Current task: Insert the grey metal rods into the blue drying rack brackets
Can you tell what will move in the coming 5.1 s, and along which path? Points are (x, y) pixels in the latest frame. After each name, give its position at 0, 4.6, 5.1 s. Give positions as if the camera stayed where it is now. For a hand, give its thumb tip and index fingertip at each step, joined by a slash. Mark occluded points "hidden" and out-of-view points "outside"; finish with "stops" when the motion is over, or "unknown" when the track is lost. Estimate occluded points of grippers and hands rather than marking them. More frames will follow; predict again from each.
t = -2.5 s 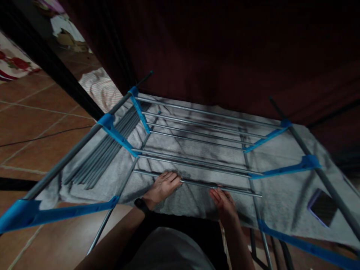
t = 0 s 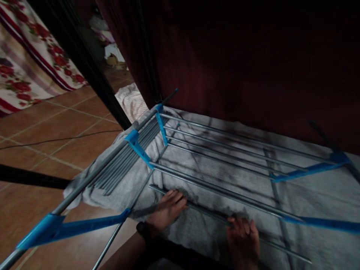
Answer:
grey metal rod: (213, 215) (200, 207) (199, 213)
left hand: (185, 206)/(185, 205) (172, 199)/(181, 196) (177, 205)/(186, 205)
right hand: (250, 220)/(246, 233) (262, 233)/(275, 222) (240, 236)/(231, 221)

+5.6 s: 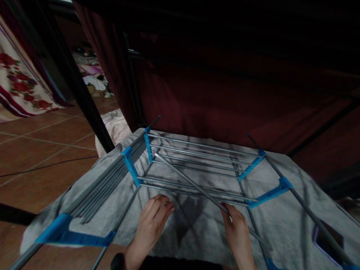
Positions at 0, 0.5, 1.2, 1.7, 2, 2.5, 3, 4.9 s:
grey metal rod: (207, 195) (233, 165) (228, 172) (219, 192) (217, 192) (242, 184) (185, 188) hidden
left hand: (171, 210)/(174, 207) (166, 203)/(169, 204) (185, 214)/(187, 199) (172, 203)/(183, 194) (164, 201)/(175, 192) (177, 205)/(182, 195) (180, 222)/(191, 214) unknown
right hand: (223, 212)/(219, 206) (219, 197)/(216, 196) (203, 185)/(202, 185) (211, 190)/(210, 186) (212, 193)/(212, 189) (215, 193)/(219, 181) (206, 199)/(200, 190) unknown

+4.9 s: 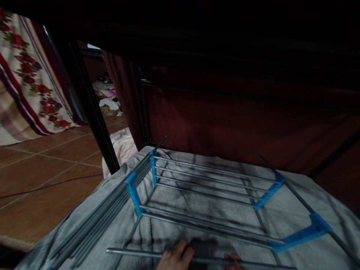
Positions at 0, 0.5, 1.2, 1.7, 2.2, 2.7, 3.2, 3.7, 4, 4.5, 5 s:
grey metal rod: hidden hidden (190, 246) (194, 249) (198, 250) (211, 231) (211, 231) (212, 230) (206, 233) (205, 236) (204, 238)

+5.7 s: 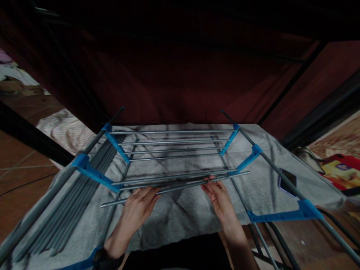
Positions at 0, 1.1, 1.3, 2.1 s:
grey metal rod: (179, 188) (191, 188) (189, 186) (188, 183)
left hand: (159, 196)/(161, 192) (153, 195)/(156, 188) (148, 191)/(152, 188) (140, 182)/(145, 181)
right hand: (210, 183)/(212, 180) (215, 187)/(216, 188) (213, 186)/(215, 187) (208, 184)/(211, 180)

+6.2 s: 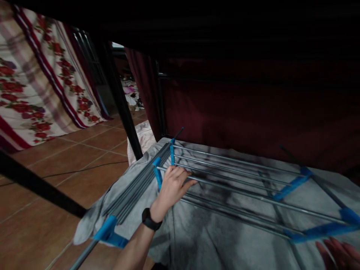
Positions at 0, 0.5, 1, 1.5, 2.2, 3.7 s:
left hand: (197, 181)/(192, 178) (197, 184)/(193, 178) (197, 183)/(193, 179) (197, 182)/(194, 177) (178, 129)/(174, 131) (170, 154)/(169, 168)

